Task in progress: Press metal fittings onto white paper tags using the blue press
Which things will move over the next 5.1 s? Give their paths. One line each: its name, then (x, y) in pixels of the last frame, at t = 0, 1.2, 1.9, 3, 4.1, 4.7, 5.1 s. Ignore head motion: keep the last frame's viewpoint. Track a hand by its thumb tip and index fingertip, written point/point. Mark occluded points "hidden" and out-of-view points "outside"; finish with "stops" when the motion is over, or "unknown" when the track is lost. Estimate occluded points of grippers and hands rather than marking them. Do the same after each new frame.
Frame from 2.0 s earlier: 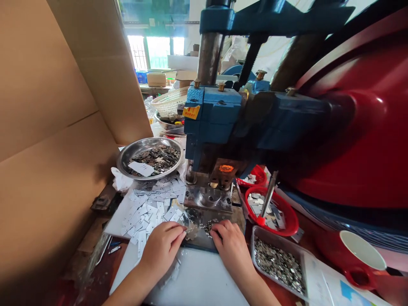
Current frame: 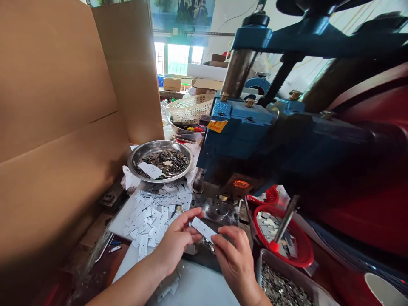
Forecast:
white paper tag: (203, 229) hidden (219, 204) stops
left hand: (196, 238)/(200, 211) (212, 201)/(218, 195) (190, 224)/(192, 223) (197, 229)/(202, 232) (212, 200)/(215, 200) stops
right hand: (219, 240)/(212, 238) (224, 203)/(222, 199) (215, 260)/(210, 259) (240, 229)/(236, 229) (223, 212)/(221, 203) stops

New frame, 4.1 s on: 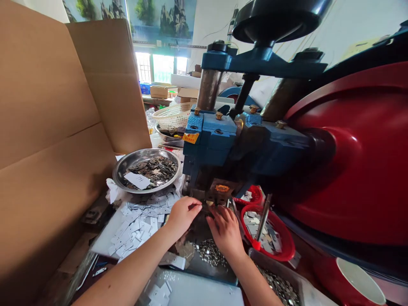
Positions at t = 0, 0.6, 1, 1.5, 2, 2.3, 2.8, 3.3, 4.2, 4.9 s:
left hand: (199, 205)/(202, 205) (200, 204)/(203, 203) (199, 205)/(203, 203) (200, 205)/(203, 202) (200, 205)/(205, 202) (199, 205)/(205, 203) (199, 205)/(206, 203) (199, 206)/(207, 203) (193, 218)/(199, 212) (170, 252)/(175, 253)
right hand: (210, 217)/(208, 207) (210, 216)/(208, 207) (209, 215)/(208, 208) (208, 217)/(207, 209) (209, 217)/(207, 210) (210, 217)/(208, 209) (210, 217)/(208, 207) (208, 214)/(206, 209) (257, 246)/(246, 246) (260, 243)/(248, 235)

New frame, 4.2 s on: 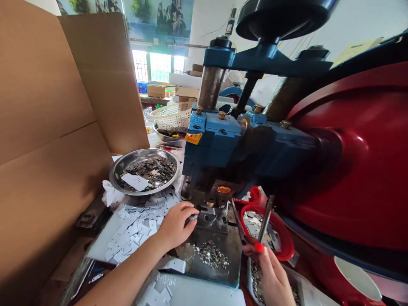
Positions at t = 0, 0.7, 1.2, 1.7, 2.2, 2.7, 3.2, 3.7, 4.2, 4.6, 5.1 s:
white paper tag: (175, 264) (178, 265) (176, 263) (186, 255) (190, 250) (186, 245) (192, 244) (199, 232) (202, 218) (205, 210) (205, 210)
left hand: (194, 219)/(199, 213) (170, 256)/(175, 257) (168, 262)/(171, 258) (176, 255)/(175, 260) (183, 252)/(187, 242) (182, 245)/(184, 241) (184, 241)/(186, 234) (192, 235)/(193, 221) (202, 208)/(205, 200) (193, 234)/(195, 237) (185, 268)/(188, 268)
right hand: (259, 248)/(246, 248) (261, 245)/(249, 236) (225, 217)/(221, 214) (258, 231)/(254, 228) (208, 239)/(206, 245) (211, 209)/(208, 211) (208, 225)/(197, 235) (205, 235)/(201, 227) (211, 207)/(211, 206) (221, 224)/(218, 222) (223, 233)/(219, 228)

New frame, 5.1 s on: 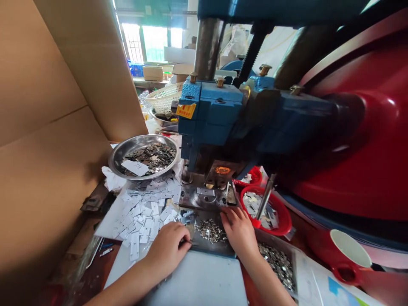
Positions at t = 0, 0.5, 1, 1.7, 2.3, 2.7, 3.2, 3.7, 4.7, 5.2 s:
left hand: (186, 243)/(189, 243) (188, 240)/(193, 239) (187, 239)/(194, 238) (190, 213)/(196, 215) (200, 187)/(204, 188) (200, 186)/(202, 186) (201, 189)/(207, 182) (202, 190)/(209, 184) (191, 203)/(196, 194) (168, 237)/(169, 232)
right hand: (223, 212)/(219, 209) (224, 213)/(221, 211) (224, 212)/(221, 210) (213, 190)/(212, 193) (212, 199)/(209, 191) (211, 197)/(208, 193) (209, 196)/(207, 192) (208, 197)/(206, 191) (260, 224)/(245, 221) (227, 199)/(224, 197)

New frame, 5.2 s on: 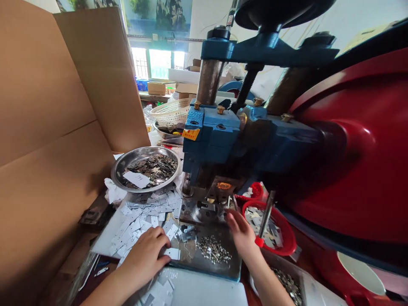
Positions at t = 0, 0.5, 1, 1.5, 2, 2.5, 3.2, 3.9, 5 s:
white paper tag: (171, 253) (176, 250) (186, 242) (189, 234) (192, 233) (192, 232) (198, 237) hidden (207, 206)
left hand: (167, 255)/(169, 249) (173, 250)/(174, 252) (184, 240)/(186, 237) (185, 246)/(189, 227) (186, 246)/(190, 222) (186, 246)/(189, 222) (191, 243)/(195, 219) (202, 201)/(206, 198) (184, 236)/(184, 232)
right hand: (228, 215)/(225, 212) (261, 222)/(262, 219) (211, 235)/(207, 239) (210, 202)/(210, 205) (209, 203)/(211, 205) (208, 203)/(209, 203) (210, 242)/(203, 239) (212, 202)/(212, 201) (230, 230)/(225, 226)

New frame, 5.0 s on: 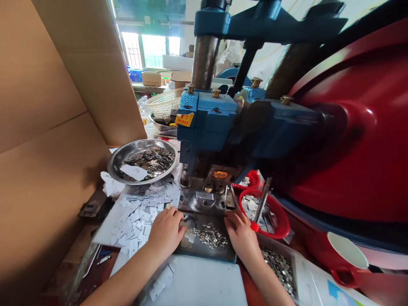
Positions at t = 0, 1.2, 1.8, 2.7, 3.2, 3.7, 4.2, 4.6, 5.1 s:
white paper tag: hidden hidden hidden hidden (170, 220) (170, 220) (171, 227) (179, 220) (183, 218)
left hand: (183, 225)/(183, 221) (189, 201)/(194, 200) (199, 191)/(201, 191) (189, 189)/(191, 185) (166, 224)/(166, 220) (166, 226)/(167, 222) (164, 223)/(166, 225) (174, 219)/(177, 222) (181, 223)/(183, 221)
right hand: (227, 217)/(223, 213) (206, 200)/(204, 196) (209, 202)/(207, 194) (227, 205)/(222, 202) (262, 225)/(239, 215) (240, 207)/(231, 204) unknown

